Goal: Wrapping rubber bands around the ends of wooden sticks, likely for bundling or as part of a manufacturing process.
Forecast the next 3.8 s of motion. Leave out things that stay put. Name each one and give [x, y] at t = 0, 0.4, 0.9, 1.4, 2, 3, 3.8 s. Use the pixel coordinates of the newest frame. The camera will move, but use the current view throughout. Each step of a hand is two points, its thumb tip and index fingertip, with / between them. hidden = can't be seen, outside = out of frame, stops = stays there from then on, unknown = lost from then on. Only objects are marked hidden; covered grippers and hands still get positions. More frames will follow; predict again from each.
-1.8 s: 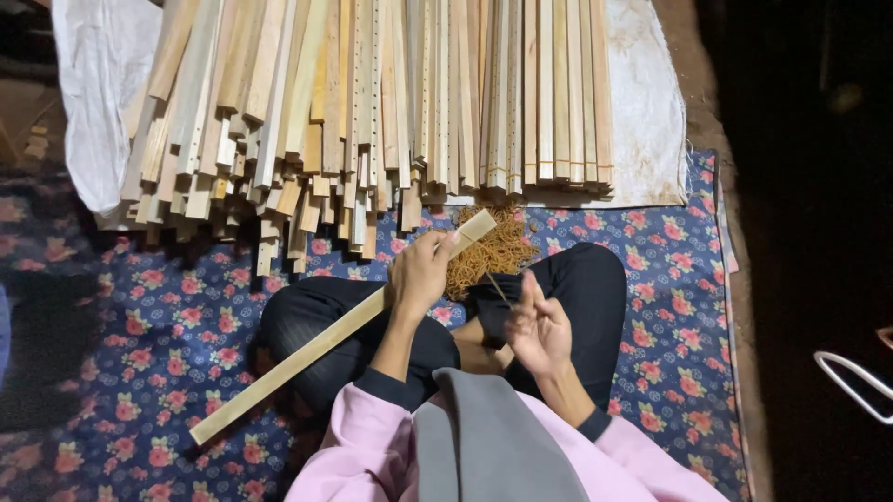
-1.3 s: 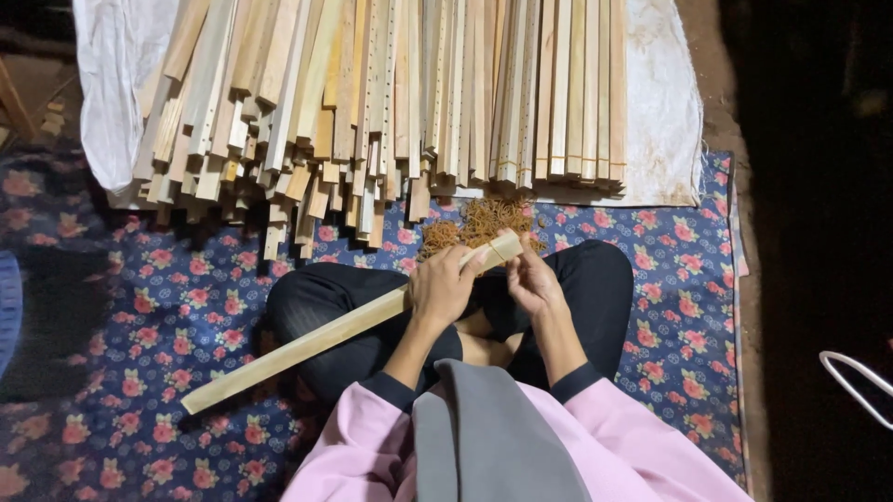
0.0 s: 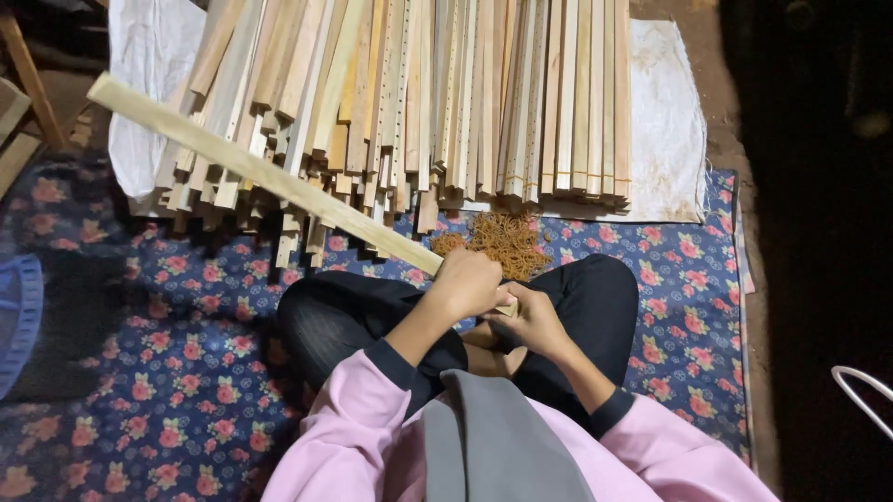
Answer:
pale wooden stick bundle: [304, 197] [351, 138] [500, 200] [426, 291] [430, 287] [419, 291] [401, 304]
brown rubber band: [455, 305] [406, 320] [326, 345] [275, 362] [273, 354] hidden [261, 356]
left hand: [508, 294]/[485, 288] [437, 167]/[425, 175] [476, 252]/[453, 223] [440, 302]/[428, 279] [429, 300]/[413, 289] [285, 373]/[282, 348] [546, 271]/[546, 221]
right hand: [481, 321]/[488, 297] [466, 329]/[481, 319] [544, 236]/[537, 209] [593, 216]/[593, 197] [569, 227]/[560, 219] [575, 222]/[573, 219] [576, 239]/[564, 234]

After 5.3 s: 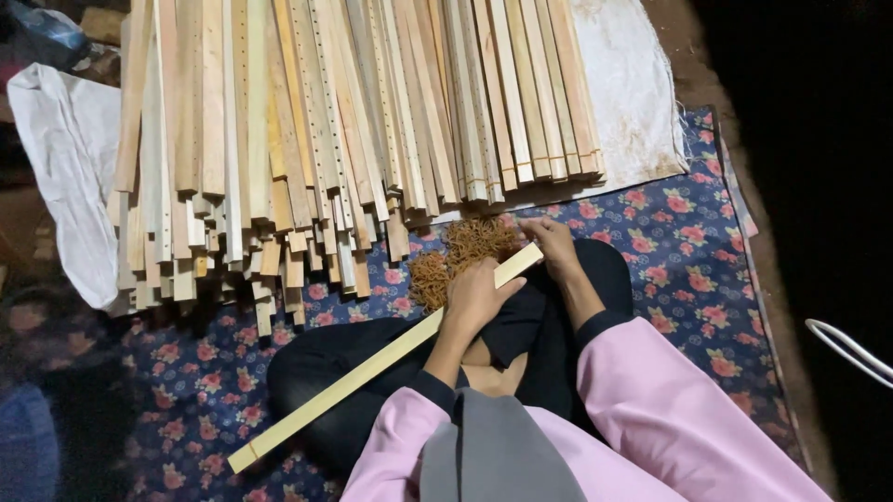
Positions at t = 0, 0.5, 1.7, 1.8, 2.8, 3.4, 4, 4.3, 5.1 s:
pale wooden stick bundle: [386, 357] [389, 361] [383, 381] [372, 380] [420, 165] [468, 122] [475, 48] [472, 48] [462, 71]
brown rubber band: [253, 452] [244, 479] outside [217, 482] hidden outside outside outside outside
brown rubber band: [525, 229] [548, 262] [527, 293] [521, 312] hidden hidden hidden hidden hidden
left hand: [518, 281]/[496, 274] [513, 278]/[500, 284] [512, 313]/[508, 314] [516, 325]/[513, 328] [526, 317]/[524, 253] [515, 252]/[498, 241] [495, 152]/[478, 143] [493, 144]/[471, 133] [455, 222]/[448, 215]
right hand: [520, 222]/[521, 225] [553, 241]/[536, 225] [559, 284]/[552, 269] [538, 295]/[536, 272] [513, 330]/[509, 326] [497, 275]/[511, 248] [478, 159]/[494, 147] [482, 157]/[492, 149] [444, 212]/[449, 205]

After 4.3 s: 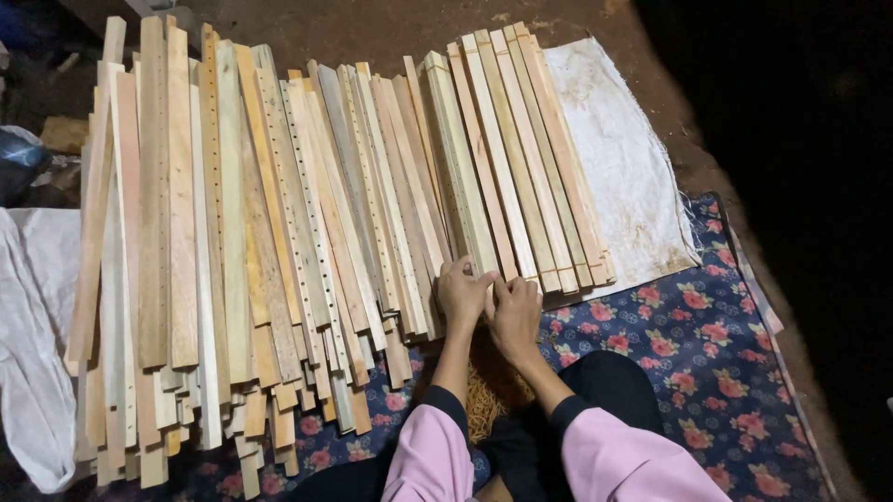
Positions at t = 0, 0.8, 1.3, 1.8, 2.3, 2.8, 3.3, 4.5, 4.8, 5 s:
yellowish wooden stick: [232, 184] [232, 184] [232, 184] [232, 184] [272, 233] [188, 302] [207, 317] [421, 419] [445, 449] [438, 463]
orange-tan wooden stick: [181, 192] [181, 192] [181, 192] [181, 192] [181, 192] [181, 192] [187, 200] [410, 417] [430, 453] [426, 459]
brown rubber band: [437, 68] [398, 86] hidden hidden hidden hidden hidden hidden hidden hidden
left hand: [495, 277]/[470, 262] [459, 381]/[451, 364] [383, 491]/[368, 468] [256, 446]/[237, 422] [232, 428]/[242, 398] [195, 460]/[180, 435] [180, 499]/[205, 466] outside outside outside/[416, 498]
right hand: [484, 291]/[494, 281] [447, 366]/[452, 353] [381, 486]/[367, 475] [241, 353]/[266, 328] [282, 420]/[274, 395] [182, 397]/[178, 361] [170, 363]/[141, 333] [462, 394]/[427, 374] [481, 408]/[464, 398] [475, 435]/[463, 418]

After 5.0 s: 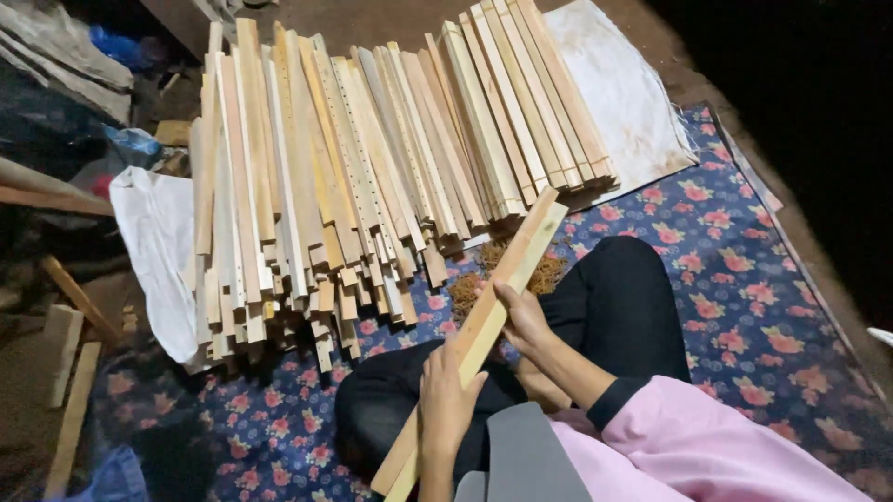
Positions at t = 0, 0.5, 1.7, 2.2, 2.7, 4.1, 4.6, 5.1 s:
orange-tan wooden stick: [465, 340] [473, 342] [476, 359] [468, 355] [471, 355] [439, 387] [448, 379] [441, 401]
brown rubber band: hidden hidden hidden hidden hidden hidden [513, 245] [537, 250]
left hand: [482, 379]/[455, 335] [506, 355]/[469, 328] [489, 365]/[475, 344] [500, 339]/[479, 319] [500, 338]/[480, 318] [529, 297]/[519, 313] [539, 312]/[529, 322] [537, 311]/[526, 320]
right hand: [500, 286]/[490, 282] [532, 269]/[500, 271] [563, 242]/[563, 224] [555, 246]/[554, 227] [557, 245]/[552, 230] [556, 281]/[551, 282] [514, 247]/[515, 245] [522, 258]/[535, 246]

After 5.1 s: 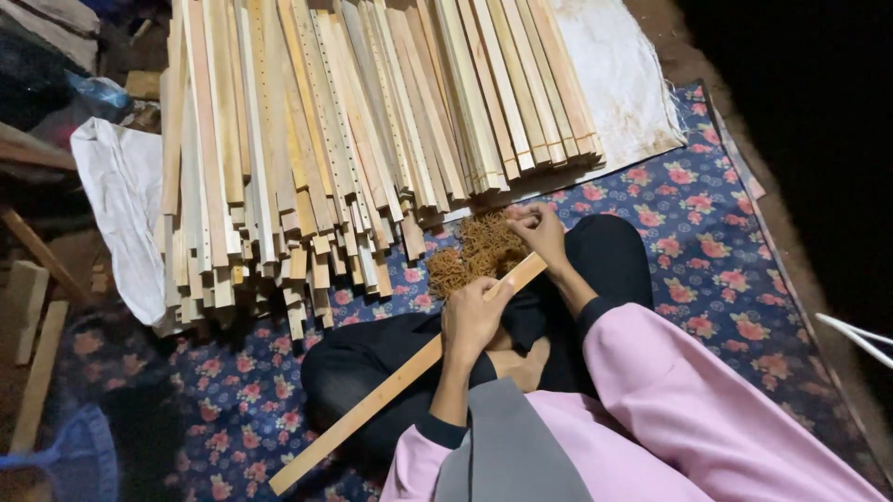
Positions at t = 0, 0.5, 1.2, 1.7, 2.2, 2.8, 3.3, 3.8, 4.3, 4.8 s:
yellowish wooden stick: hidden hidden hidden hidden hidden hidden hidden [393, 180] [414, 180] [431, 316]
orange-tan wooden stick: [409, 374] [404, 381] [394, 370] [406, 372] [400, 382] [338, 338] [389, 175] [410, 181] [430, 189] hidden
brown rubber band: [519, 219] [538, 244] [502, 288] [515, 266] [524, 278] hidden hidden hidden [451, 382] [330, 441]
left hand: [514, 283]/[503, 291] [505, 283]/[499, 290] [479, 267]/[480, 274] [497, 282]/[490, 285] [506, 294]/[501, 296] [515, 330]/[504, 328] [463, 232]/[389, 228] [457, 231]/[457, 245] [450, 271]/[433, 263] [406, 366]/[392, 347]
right hand: [503, 226]/[517, 215] [545, 239]/[546, 215] [520, 332]/[524, 342] [534, 273]/[530, 247] [524, 280]/[522, 263] [524, 348]/[507, 334] [487, 344]/[494, 329] [487, 348]/[485, 341] [475, 370]/[455, 332] [552, 183]/[539, 168]

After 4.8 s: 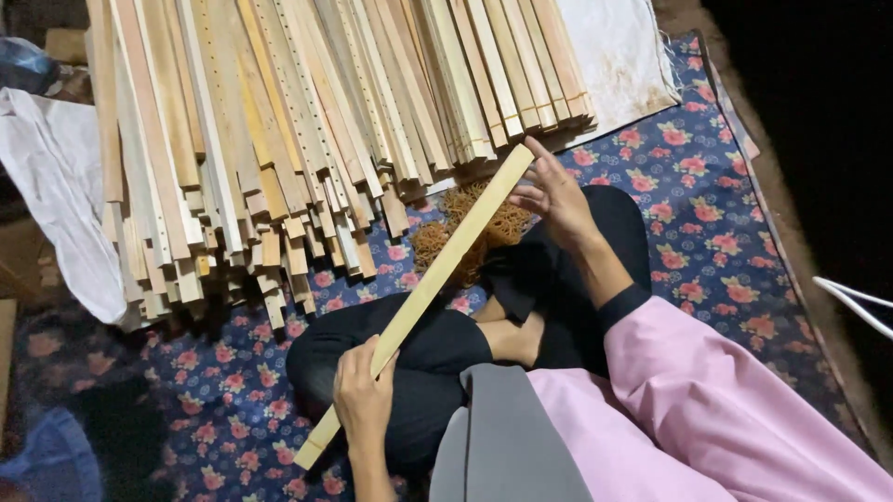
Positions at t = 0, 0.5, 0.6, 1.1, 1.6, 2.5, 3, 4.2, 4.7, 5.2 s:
yellowish wooden stick: [416, 307] [410, 330] [407, 336] [397, 327] [384, 342] [378, 366] [380, 368] [379, 371] [377, 368] [390, 372]
brown rubber band: [314, 445] [297, 443] [290, 448] [284, 435] hidden hidden hidden hidden hidden hidden
brown rubber band: hidden hidden hidden [462, 188] [497, 191] [491, 221] [506, 214] [501, 222] [479, 256] [476, 259]
left hand: [391, 358]/[375, 340] [435, 332]/[400, 298] [470, 285]/[439, 256] [474, 233]/[464, 258] [458, 244]/[451, 266] [465, 266]/[454, 281] [462, 264]/[453, 281] [466, 271]/[456, 287] [452, 264]/[448, 284] [464, 280]/[451, 290]
right hand: [542, 160]/[527, 142] [534, 205]/[521, 200] [526, 209]/[522, 200] [458, 186]/[463, 189] [488, 191]/[501, 178] [485, 239]/[483, 214] [509, 215]/[513, 208] [504, 215]/[498, 210] [497, 287]/[502, 303] [516, 247]/[507, 235]

